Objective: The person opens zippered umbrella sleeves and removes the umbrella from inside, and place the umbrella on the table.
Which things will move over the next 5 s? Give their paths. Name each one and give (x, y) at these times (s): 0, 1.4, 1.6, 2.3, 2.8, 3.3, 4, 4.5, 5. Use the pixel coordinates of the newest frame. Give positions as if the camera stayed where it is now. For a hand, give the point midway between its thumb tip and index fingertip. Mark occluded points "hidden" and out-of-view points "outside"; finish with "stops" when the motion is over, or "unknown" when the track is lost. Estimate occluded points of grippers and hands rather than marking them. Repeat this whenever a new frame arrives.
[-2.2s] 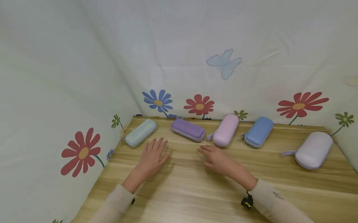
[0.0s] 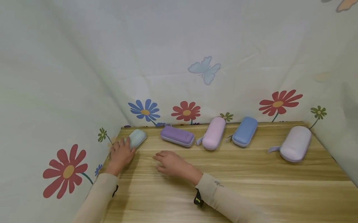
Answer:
mint green zippered umbrella case: (131, 142) (135, 152) (135, 151) (133, 149) (134, 149) (134, 149) (141, 154) stops
left hand: (130, 141) (138, 147) (137, 145) (135, 152) (134, 149) (137, 146) (142, 151) stops
right hand: (152, 160) (155, 153) (154, 153) (157, 150) (158, 147) (160, 148) (156, 158) (152, 160) (150, 164)

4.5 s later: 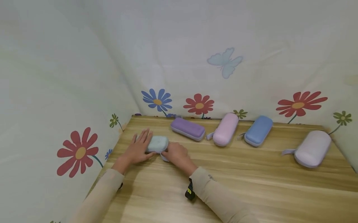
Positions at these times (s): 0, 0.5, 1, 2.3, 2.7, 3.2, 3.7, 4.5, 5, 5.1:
mint green zippered umbrella case: (151, 144) (150, 144) (151, 143) (151, 142) (151, 141) (151, 140) (151, 140) (153, 144) (156, 150) (157, 150)
right hand: (161, 151) (159, 155) (162, 154) (160, 152) (161, 152) (163, 149) (164, 146) (169, 146) (172, 148) (172, 148)

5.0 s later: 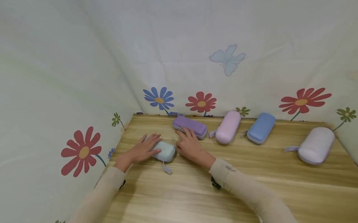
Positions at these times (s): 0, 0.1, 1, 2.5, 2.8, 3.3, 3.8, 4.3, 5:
mint green zippered umbrella case: (159, 149) (159, 149) (158, 146) (163, 148) (166, 152) (166, 156) (160, 151) (164, 154) (166, 159)
left hand: (158, 143) (157, 140) (160, 138) (163, 144) (165, 151) (165, 157) (162, 148) (165, 152) (166, 158)

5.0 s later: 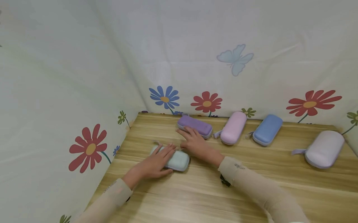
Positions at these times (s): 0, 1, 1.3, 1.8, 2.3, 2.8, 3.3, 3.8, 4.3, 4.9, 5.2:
mint green zippered umbrella case: (171, 159) (173, 157) (173, 157) (173, 156) (176, 154) (187, 156) (189, 154) (193, 155) (192, 154) (188, 155) (185, 154)
left hand: (171, 157) (165, 154) (164, 155) (164, 154) (168, 157) (185, 160) (194, 153) (191, 145) (197, 154) (178, 146) (173, 151)
right hand: (179, 147) (170, 145) (169, 145) (170, 142) (182, 134) (195, 135) (203, 140) (201, 146) (199, 147) (190, 144) (184, 144)

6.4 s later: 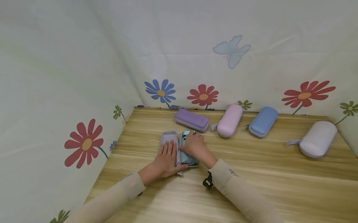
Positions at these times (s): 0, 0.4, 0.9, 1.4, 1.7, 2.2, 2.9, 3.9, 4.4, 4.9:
mint green zippered umbrella case: (179, 149) (179, 150) (179, 150) (179, 150) (178, 149) (172, 144) (167, 140) (167, 138) (166, 139) (161, 136)
light teal folded umbrella: (189, 148) (189, 148) (190, 148) (192, 144) (193, 143) (198, 169) (196, 170) (179, 175) (179, 175) (173, 172)
right hand: (183, 139) (182, 138) (185, 136) (186, 134) (185, 140) (189, 173) (194, 159) (179, 160) (197, 142) (199, 139)

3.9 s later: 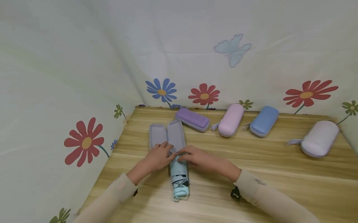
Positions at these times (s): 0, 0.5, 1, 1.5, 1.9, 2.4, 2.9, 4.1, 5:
mint green zippered umbrella case: (168, 138) (167, 138) (162, 136) (154, 124) (155, 123) (154, 118) (149, 115) (145, 115) (145, 115)
light teal folded umbrella: (180, 175) (180, 174) (174, 171) (161, 154) (162, 154) (155, 148) (147, 144) (139, 146) (139, 146)
left hand: (172, 149) (176, 153) (169, 150) (160, 137) (165, 138) (159, 136) (153, 132) (184, 131) (201, 114)
right hand: (180, 159) (198, 141) (200, 138) (199, 139) (199, 139) (198, 141) (200, 141) (203, 132) (217, 127)

